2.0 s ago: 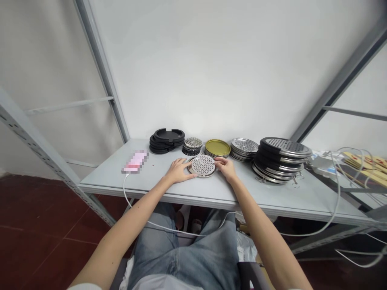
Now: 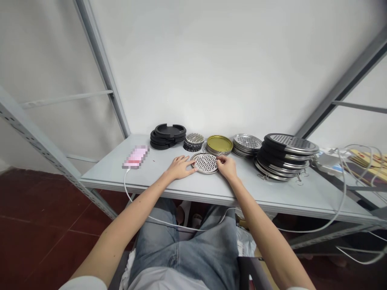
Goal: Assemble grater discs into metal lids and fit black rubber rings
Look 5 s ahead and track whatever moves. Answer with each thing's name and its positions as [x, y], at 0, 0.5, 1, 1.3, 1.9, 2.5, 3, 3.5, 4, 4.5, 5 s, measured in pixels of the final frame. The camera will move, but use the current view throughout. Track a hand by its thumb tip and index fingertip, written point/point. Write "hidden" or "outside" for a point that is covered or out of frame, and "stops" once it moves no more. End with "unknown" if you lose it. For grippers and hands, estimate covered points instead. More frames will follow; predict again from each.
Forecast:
perforated metal grater disc: [206, 164] [204, 163] [203, 163] [200, 165] [198, 170] [198, 173] stops
shallow silver metal lid: [204, 164] [203, 163] [203, 163] [200, 166] [198, 170] [198, 173] stops
left hand: [198, 170]/[196, 161] [197, 170]/[195, 162] [196, 169]/[195, 163] [194, 161]/[191, 157] [201, 160]/[200, 159] [201, 160]/[201, 162] [202, 161]/[203, 164] stops
right hand: [218, 161]/[215, 159] [216, 162]/[212, 159] [216, 162]/[210, 156] [214, 164]/[207, 157] [212, 168]/[205, 160] [211, 164]/[207, 161] [210, 168]/[204, 167] [208, 167]/[205, 169] [206, 166]/[204, 165] stops

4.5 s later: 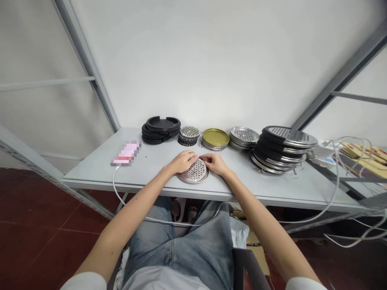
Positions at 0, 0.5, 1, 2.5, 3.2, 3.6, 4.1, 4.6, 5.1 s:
perforated metal grater disc: [194, 170] [193, 169] [194, 170] [195, 161] stops
shallow silver metal lid: [193, 171] [193, 170] [193, 170] [195, 162] stops
left hand: [197, 157]/[199, 159] [196, 157]/[199, 159] [197, 158]/[198, 159] [194, 147]/[195, 154] [191, 152]/[192, 152] [193, 154]/[192, 153] [194, 156]/[193, 153] [196, 164]/[194, 150] [197, 175]/[195, 151]
right hand: [201, 161]/[199, 159] [202, 161]/[198, 159] [204, 158]/[198, 158] [203, 155]/[200, 157] [201, 153]/[198, 151] [203, 148]/[200, 149] [199, 150]/[197, 153] stops

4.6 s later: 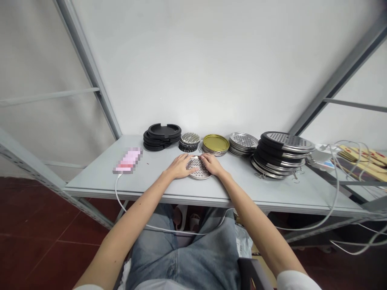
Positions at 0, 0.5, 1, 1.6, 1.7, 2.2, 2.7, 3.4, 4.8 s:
left hand: [198, 170]/[195, 156] [198, 182]/[196, 157] [199, 181]/[196, 159] [199, 181]/[196, 159] [199, 182]/[196, 159] [198, 182]/[197, 160] [199, 182]/[197, 159] [198, 172]/[191, 151] [197, 177]/[192, 154]

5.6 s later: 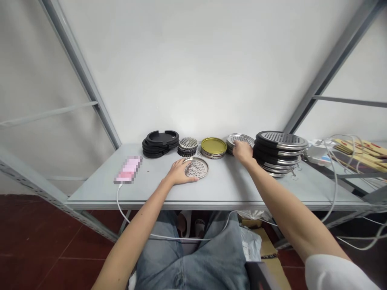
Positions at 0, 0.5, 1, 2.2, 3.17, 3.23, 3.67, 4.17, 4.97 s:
perforated silver metal lid: [241, 140] [240, 141] [239, 138] [196, 153] [196, 162] stops
left hand: [197, 181]/[191, 161] [197, 181]/[192, 161] [197, 181]/[191, 160] [193, 170]/[180, 148] [196, 179]/[188, 157] stops
right hand: [237, 147]/[234, 144] [235, 145]/[232, 141] [235, 141]/[233, 141] [210, 153]/[210, 146] [211, 160]/[209, 162] [211, 160]/[209, 162] [209, 160]/[207, 160] [210, 160]/[208, 159] [212, 160]/[208, 164]

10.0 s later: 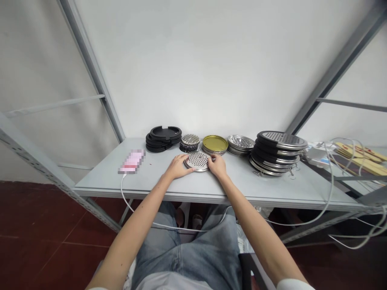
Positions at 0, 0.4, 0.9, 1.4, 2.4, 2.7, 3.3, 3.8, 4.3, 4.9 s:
shallow silver metal lid: [197, 165] [197, 164] [197, 165] [197, 164] [197, 160] [196, 157] [197, 158] stops
left hand: [195, 170]/[191, 156] [193, 166]/[189, 156] [193, 166]/[189, 156] [193, 167]/[189, 157] [192, 162]/[191, 156] [187, 157]/[188, 154] [190, 160]/[190, 154] [189, 160]/[190, 154] [194, 165]/[194, 155] [190, 164]/[191, 154]
right hand: [209, 158]/[209, 156] [202, 160]/[202, 153] [201, 160]/[201, 156] [201, 161]/[201, 157] [206, 156]/[202, 153] [202, 159]/[203, 150] [204, 158]/[204, 152] [204, 158]/[206, 152] stops

